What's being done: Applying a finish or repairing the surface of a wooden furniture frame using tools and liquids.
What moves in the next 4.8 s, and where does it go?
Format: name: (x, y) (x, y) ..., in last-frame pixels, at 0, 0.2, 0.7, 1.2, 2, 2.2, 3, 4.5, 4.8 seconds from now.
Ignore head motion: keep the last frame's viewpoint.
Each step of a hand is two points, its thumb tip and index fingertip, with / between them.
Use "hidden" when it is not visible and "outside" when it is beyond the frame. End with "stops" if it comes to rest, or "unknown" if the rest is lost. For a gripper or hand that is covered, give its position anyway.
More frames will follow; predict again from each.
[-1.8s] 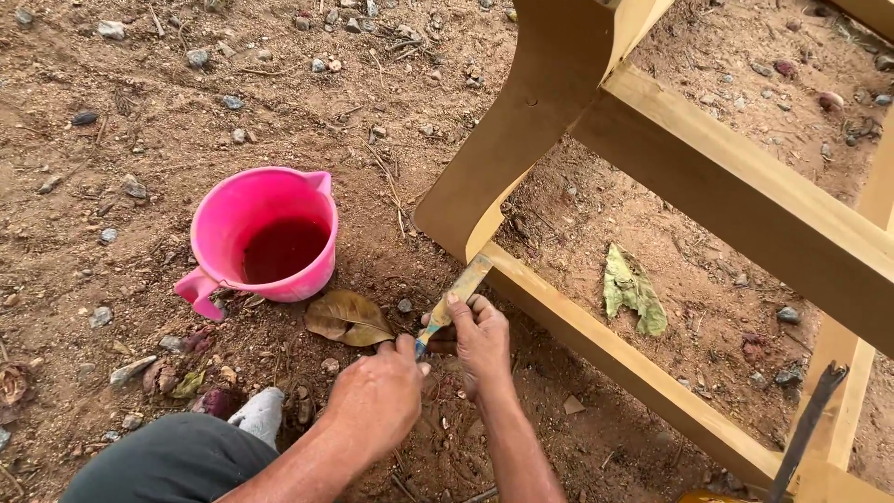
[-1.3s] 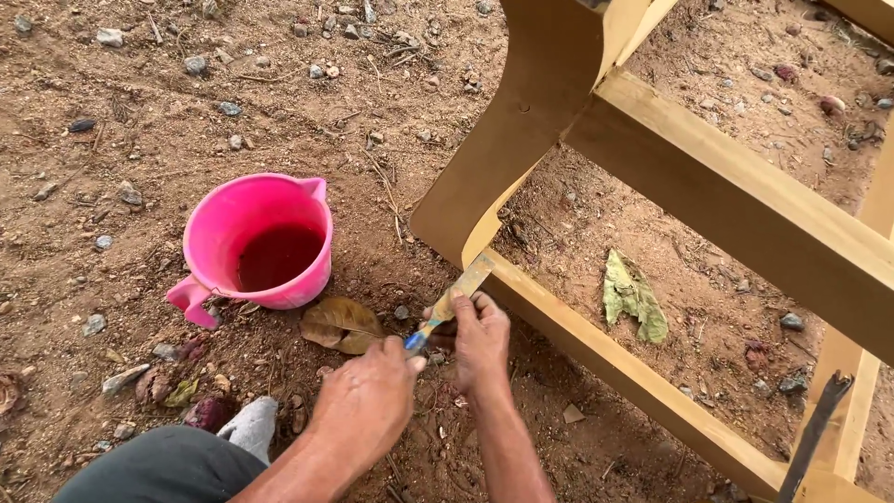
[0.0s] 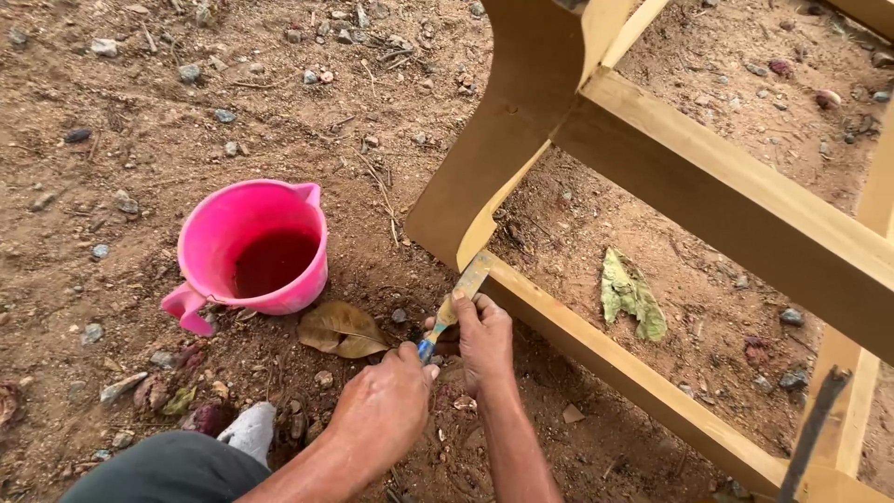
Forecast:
chisel with wooden handle and blue bands: (427, 344) (428, 350) (431, 340) (432, 343) (437, 343) (439, 346) (540, 411) (574, 354) (569, 363)
left hand: (431, 371)/(406, 375) (432, 380)/(401, 382) (432, 366)/(411, 364) (436, 370)/(410, 368) (442, 367)/(418, 367) (445, 369)/(418, 369) outside/(449, 451) (440, 250)/(406, 208) (436, 270)/(400, 210)
right hand: (461, 293)/(451, 301) (459, 296)/(448, 301) (463, 292)/(453, 300) (463, 295)/(449, 304) (470, 298)/(457, 306) (473, 299)/(463, 307) (515, 387)/(528, 364) (527, 338)/(513, 308) (516, 346)/(501, 313)

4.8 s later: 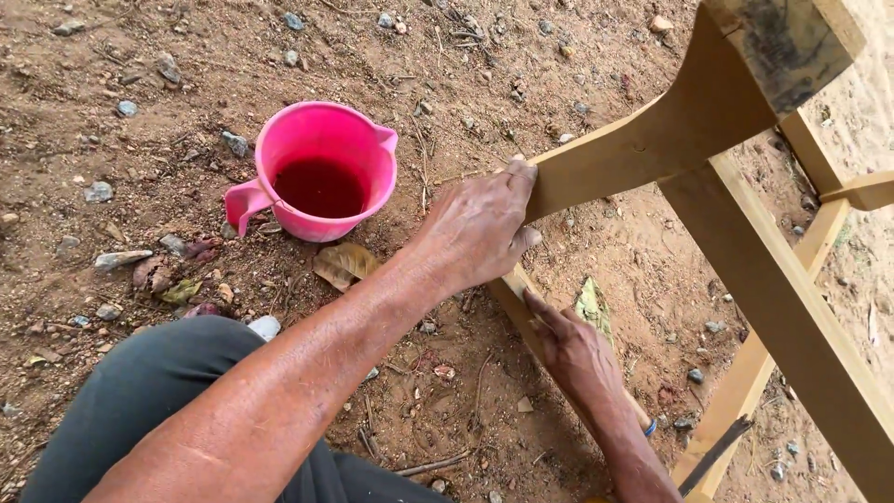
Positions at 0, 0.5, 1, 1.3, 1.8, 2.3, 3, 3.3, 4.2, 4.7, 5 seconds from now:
chisel with wooden handle and blue bands: (577, 349) (581, 347) (579, 338) (591, 343) (586, 336) (587, 324) (596, 324) (592, 329) (581, 320) (589, 327) (585, 330)
left hand: (533, 238)/(519, 179) (534, 239)/(518, 169) (524, 241)/(513, 172) (534, 239)/(519, 170) (531, 244)/(516, 168) (532, 245)/(515, 164) (530, 242)/(518, 170) (525, 236)/(517, 174) (528, 237)/(521, 168) (521, 231)/(517, 157) (528, 235)/(517, 157)
right hand: (537, 324)/(530, 294) (535, 324)/(526, 297) (535, 309)/(527, 281) (541, 313)/(532, 286) (542, 311)/(532, 284) (535, 293)/(526, 269) (543, 299)/(536, 274) (537, 300)/(532, 274) (538, 294)/(529, 267) (535, 296)/(530, 273) (539, 294)/(528, 265)

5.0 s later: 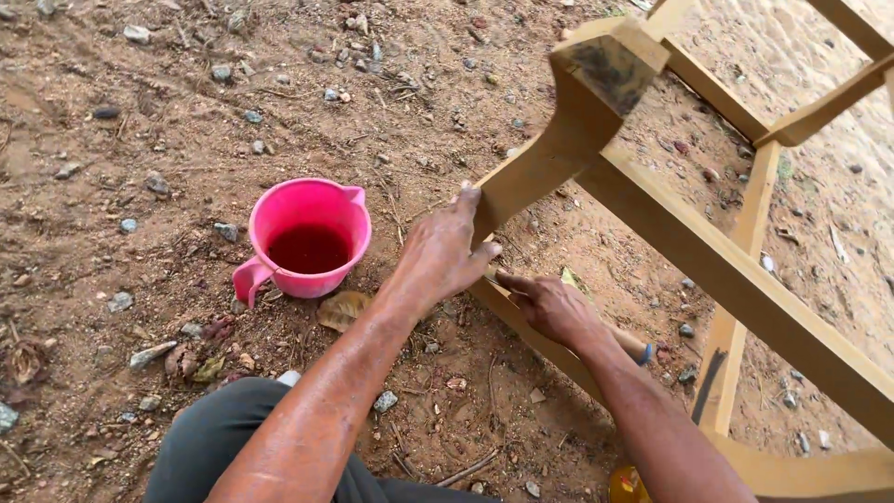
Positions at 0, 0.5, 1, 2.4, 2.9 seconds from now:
chisel with wooden handle and blue bands: (566, 313) (558, 307) (505, 344) (518, 346) (504, 351)
right hand: (518, 294)/(502, 271) (509, 291)/(496, 272) (505, 297)/(513, 280) (500, 304)/(495, 288) (490, 302)/(488, 289)

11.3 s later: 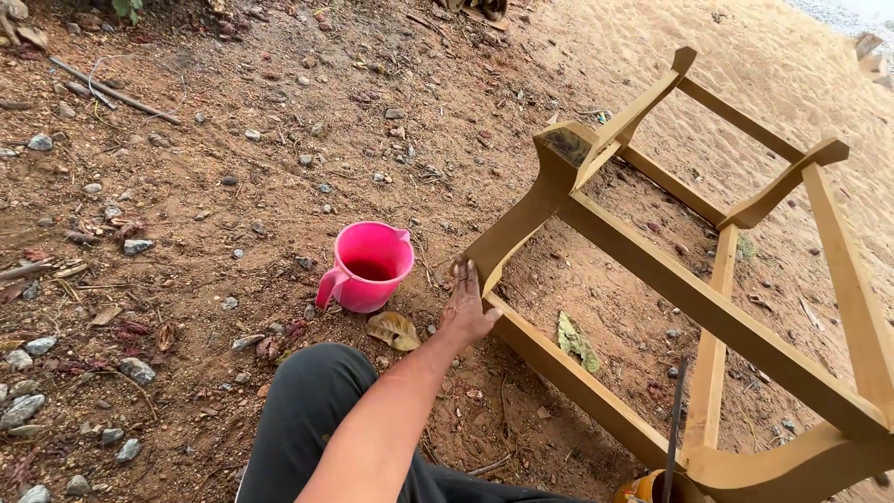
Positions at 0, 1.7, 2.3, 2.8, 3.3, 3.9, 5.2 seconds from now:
small yellow can: (648, 490) (648, 490) outside (600, 438) (502, 412) stops
left hand: (499, 311)/(468, 257) (570, 354)/(547, 321) (509, 405)/(487, 370) (488, 302)/(470, 300) (437, 216)/(434, 218) (446, 212)/(441, 214) (432, 207)/(429, 210)

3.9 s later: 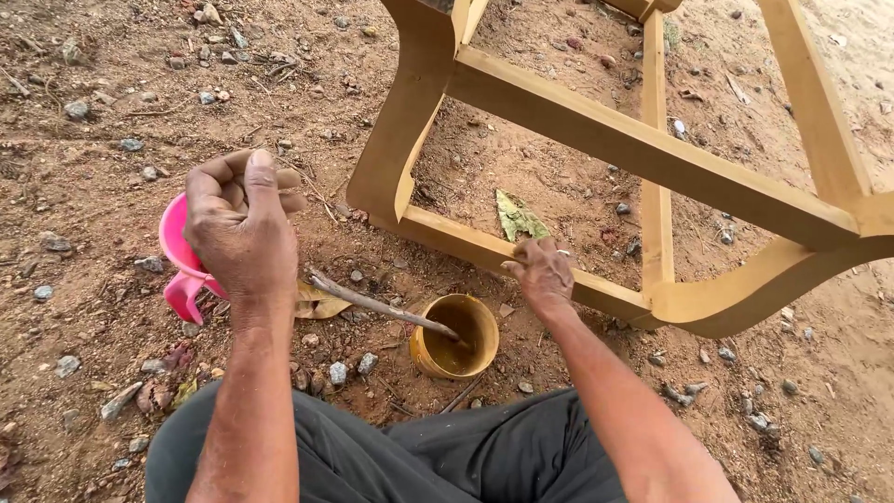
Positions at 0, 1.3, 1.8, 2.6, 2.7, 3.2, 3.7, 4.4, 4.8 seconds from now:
dark stirring stick: (384, 307) (384, 307) (388, 314) (424, 261) (423, 262) (418, 258) (419, 257) (416, 256) (418, 250)
left hand: (256, 157)/(252, 160) (226, 158)/(227, 161) (366, 288)/(330, 270) (425, 229)/(399, 189) (426, 231)/(397, 187) (428, 233)/(394, 181) (428, 234)/(396, 184) (426, 234)/(394, 176) (425, 233)/(391, 176)
right hand: (505, 264)/(518, 252) (582, 305)/(588, 297) (464, 345)/(465, 336) (450, 331)/(453, 336) (451, 329)/(454, 335) (457, 338)/(456, 327) (483, 319)/(480, 304) (460, 317)/(453, 318) (457, 329)/(454, 321)

